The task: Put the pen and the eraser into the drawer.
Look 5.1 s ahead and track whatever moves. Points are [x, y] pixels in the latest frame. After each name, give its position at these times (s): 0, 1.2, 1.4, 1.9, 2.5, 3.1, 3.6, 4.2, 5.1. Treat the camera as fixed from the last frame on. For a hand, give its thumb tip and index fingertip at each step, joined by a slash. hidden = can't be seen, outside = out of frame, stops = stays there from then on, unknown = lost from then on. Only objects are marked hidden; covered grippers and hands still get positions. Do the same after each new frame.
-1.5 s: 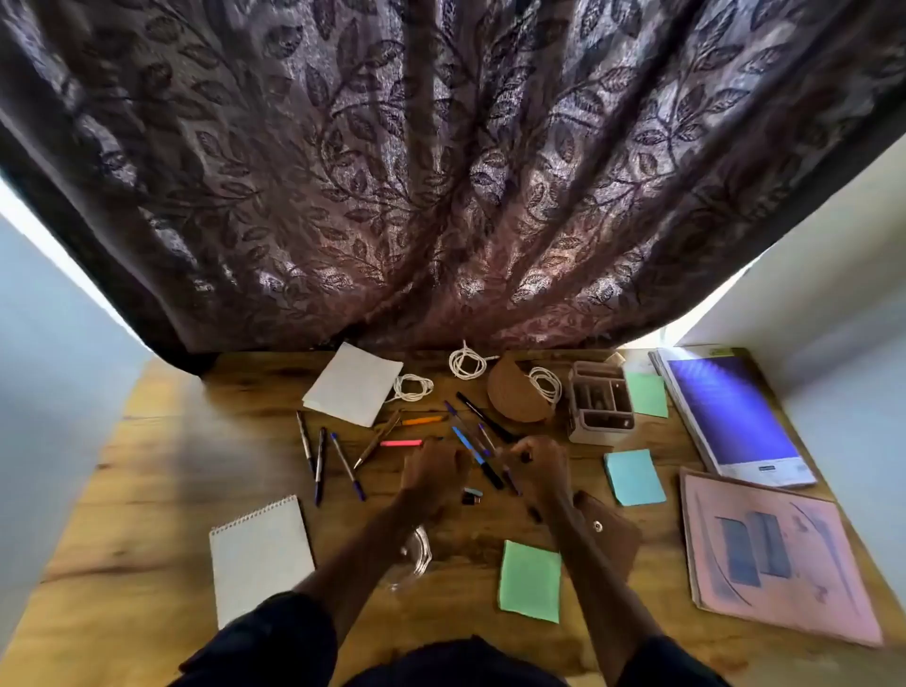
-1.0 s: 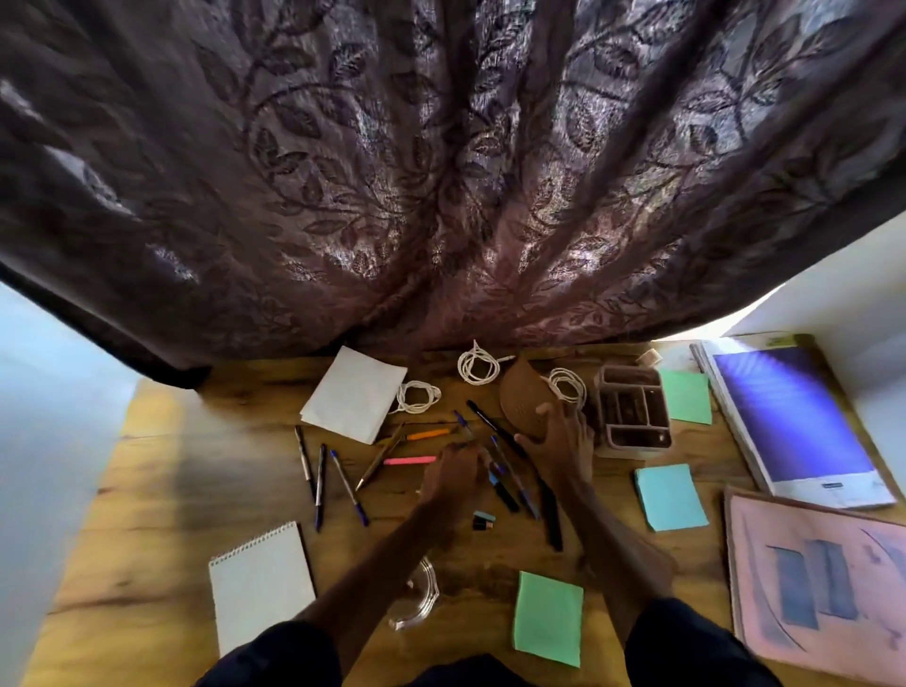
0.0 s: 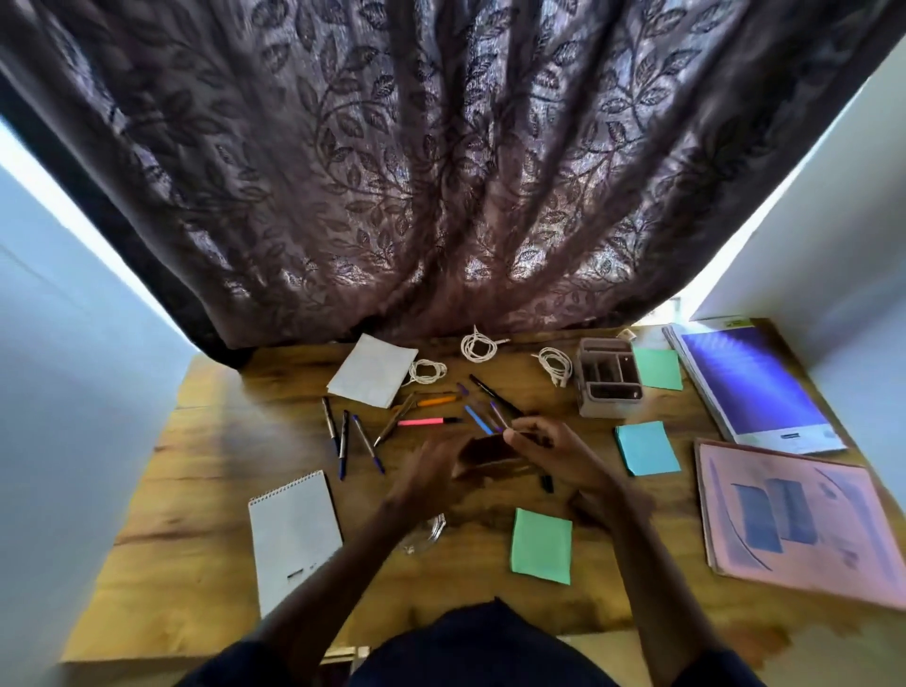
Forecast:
brown wooden napkin holder: [488, 453] [504, 505] [515, 514] [515, 524] [511, 529] [483, 540] stops
green sticky note pad: [541, 545] [539, 552] [559, 556] [572, 560] [561, 553] stops
left hand: [483, 481]/[477, 432] [498, 534]/[481, 481] [498, 542]/[490, 484] [492, 547]/[493, 499] [514, 555]/[494, 497] [402, 518]/[399, 482] [357, 450]/[356, 436] [354, 393]/[354, 383] [362, 379]/[341, 365]
right hand: [502, 432]/[504, 432] [543, 557]/[540, 533] [566, 558]/[563, 546] [575, 551]/[577, 534] [541, 530]/[539, 506] [441, 481]/[434, 477] [416, 441]/[414, 430] [394, 394]/[391, 379] [383, 408]/[383, 388]

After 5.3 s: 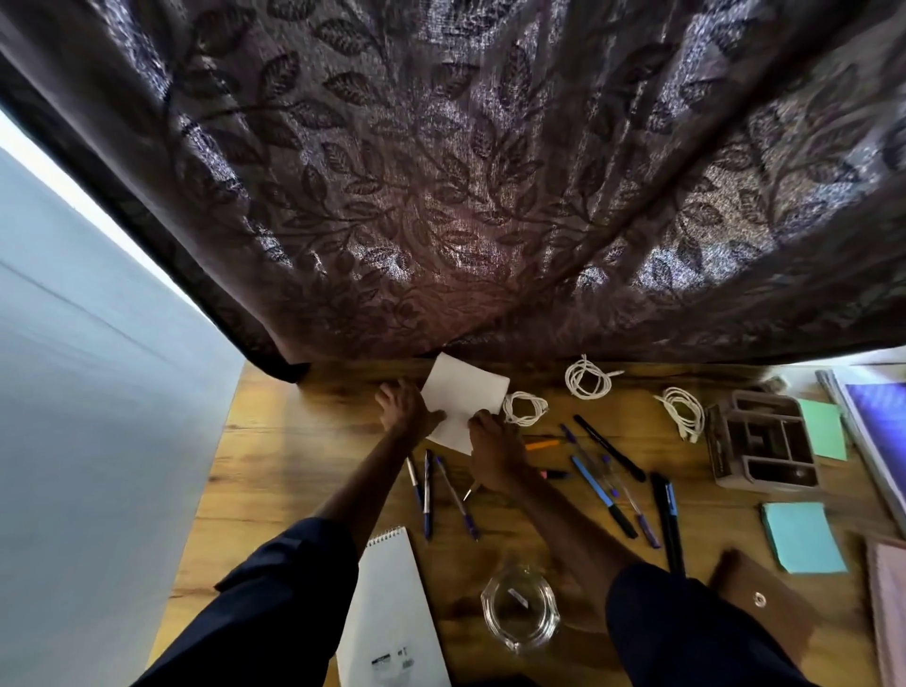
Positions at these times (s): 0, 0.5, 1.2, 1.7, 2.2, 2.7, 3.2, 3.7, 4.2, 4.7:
white paper napkins: [462, 401] [465, 399] [468, 412] [547, 471] [599, 480] [613, 465] [629, 467] [598, 509] stops
left hand: [446, 411]/[402, 386] [458, 406]/[433, 394] [461, 436]/[450, 418] [537, 499]/[531, 471] [573, 504]/[561, 488] [552, 488]/[546, 475] [575, 486]/[574, 475] [602, 506]/[596, 496] [605, 513]/[605, 509] [596, 507]/[595, 504]
right hand: [476, 462]/[471, 426] [476, 459]/[471, 425] [495, 440]/[487, 421] [581, 483]/[596, 452] [650, 476]/[663, 454] [693, 462]/[688, 461] [712, 465]/[721, 449] [614, 520]/[623, 511] [613, 527]/[619, 516] [606, 533]/[610, 524]

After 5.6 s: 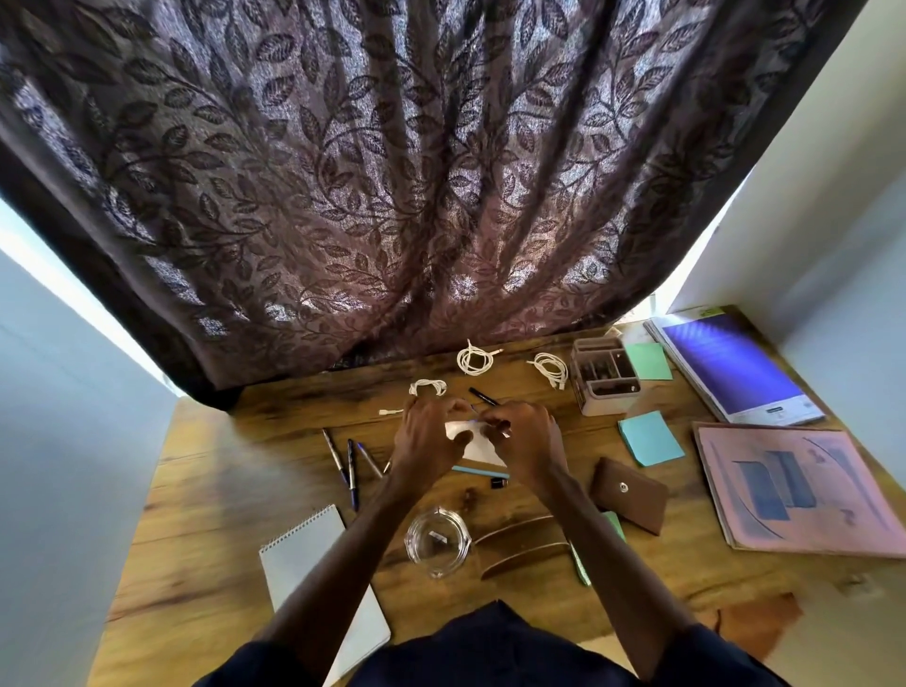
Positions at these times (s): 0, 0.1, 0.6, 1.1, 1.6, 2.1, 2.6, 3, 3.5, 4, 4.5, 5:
brown wooden napkin holder: [520, 545] [520, 545] [520, 545] [520, 545] [520, 545] [520, 545] [520, 545] [523, 552] [513, 533] [460, 484] [437, 425] [315, 425]
white paper napkins: [478, 443] [479, 446] [499, 475] [519, 528] [528, 524] [523, 538] [504, 545] [524, 538] [513, 508] [471, 467] [411, 415] [294, 421]
left hand: [469, 439]/[468, 415] [471, 438]/[472, 420] [500, 463]/[495, 452] [510, 562]/[505, 504] [512, 534]/[510, 517] [508, 547]/[511, 525] [471, 547]/[481, 523] [509, 573]/[500, 515] [497, 530]/[483, 480] [464, 491]/[459, 453] [424, 447]/[408, 423] [308, 439]/[299, 444]
right hand: [484, 430]/[481, 419] [482, 430]/[479, 420] [515, 453]/[510, 439] [543, 508]/[535, 495] [549, 513]/[542, 496] [544, 536]/[537, 526] [540, 538]/[531, 533] [534, 553]/[541, 496] [523, 542]/[532, 502] [466, 450]/[479, 467] [440, 398]/[434, 409] [341, 421]/[333, 435]

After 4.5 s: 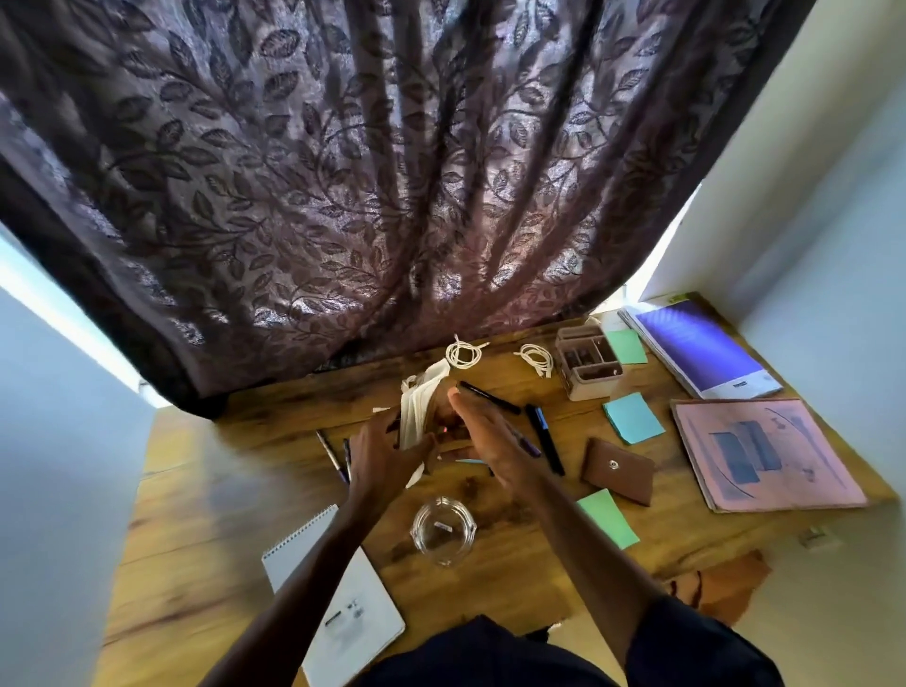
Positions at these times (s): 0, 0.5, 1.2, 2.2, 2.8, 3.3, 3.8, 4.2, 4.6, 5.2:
brown wooden napkin holder: [440, 415] [310, 424] [176, 446] [171, 459] stops
white paper napkins: [418, 405] [300, 424] [162, 450] [149, 464] stops
left hand: [432, 436]/[413, 414] [310, 439]/[300, 444] [174, 462]/[155, 467] [254, 464]/[217, 445] [496, 497]/[495, 476] [732, 601]/[732, 599] [669, 583]/[681, 585] [627, 583]/[641, 572] [620, 592]/[643, 579] [685, 646]/[703, 651]
right hand: [447, 386]/[438, 399] [342, 419]/[335, 432] [295, 442]/[293, 450] [369, 456]/[367, 462] [539, 501]/[527, 521] [758, 574]/[732, 597] [781, 573]/[735, 581] [750, 546]/[709, 547] [756, 555]/[714, 556] [776, 615]/[761, 623]

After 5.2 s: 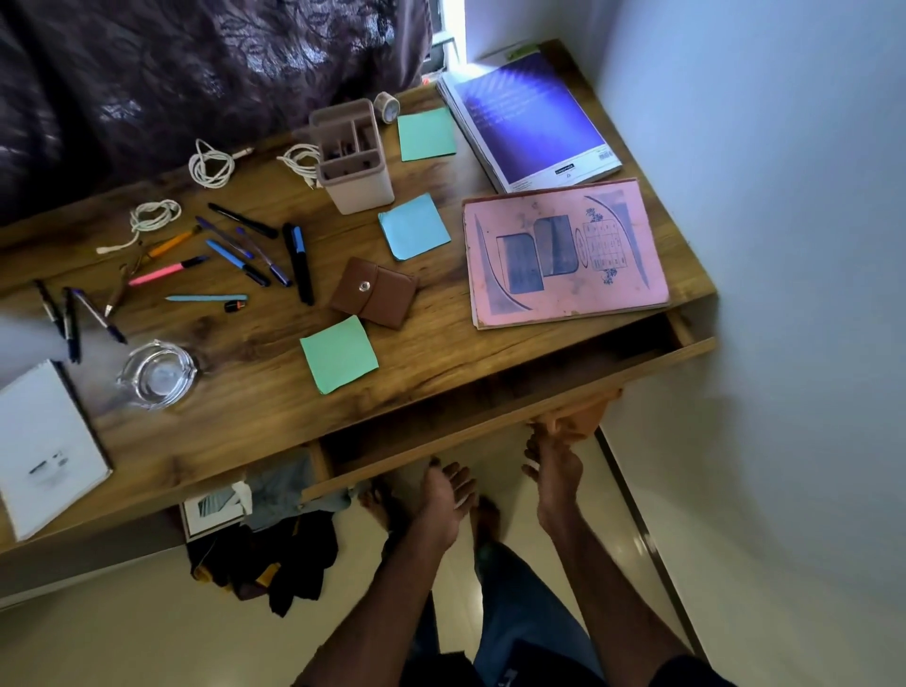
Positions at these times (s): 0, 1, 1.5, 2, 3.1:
wooden desk drawer: [510, 404] [514, 411] [535, 468] [552, 493] [586, 511]
left hand: [442, 463]/[466, 465] [465, 522]/[455, 530] [509, 684]/outside outside [213, 598]/[234, 591]
right hand: [537, 429]/[530, 437] [504, 497]/[521, 504] [560, 666]/[573, 639] outside [296, 599]/[294, 606]

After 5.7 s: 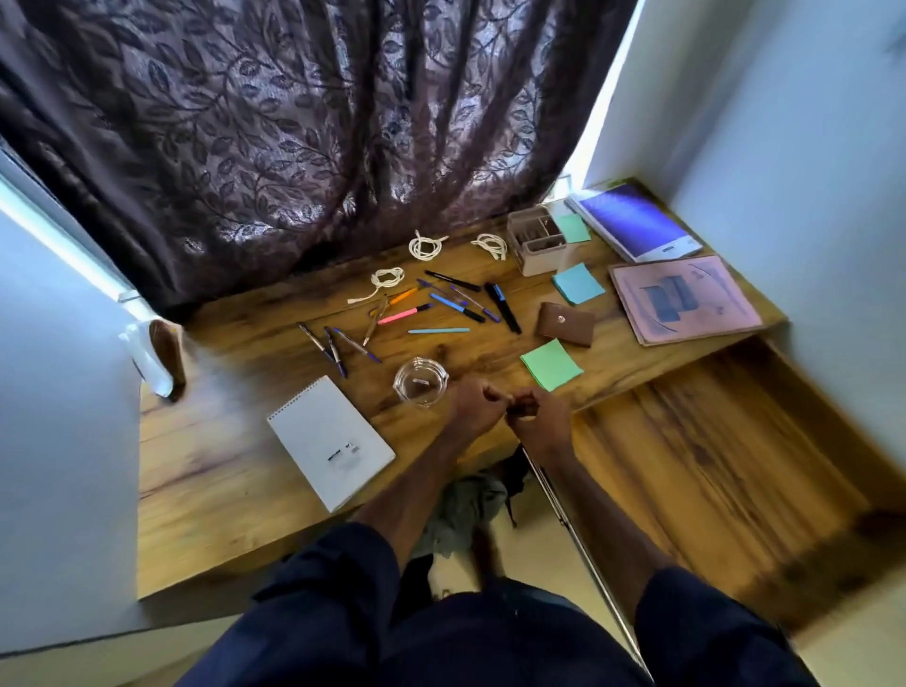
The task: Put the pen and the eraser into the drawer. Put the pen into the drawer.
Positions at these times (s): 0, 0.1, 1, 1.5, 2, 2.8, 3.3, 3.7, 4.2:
small black eraser: [515, 407] [529, 420] [586, 459] [569, 456] [589, 472] stops
left hand: [508, 402]/[504, 406] [525, 416]/[517, 418] [571, 464]/[559, 442] [569, 465]/[554, 441] [570, 466]/[553, 437] [536, 439]/[534, 426] [447, 422]/[436, 421] [439, 430]/[427, 413] [434, 410]/[416, 380]

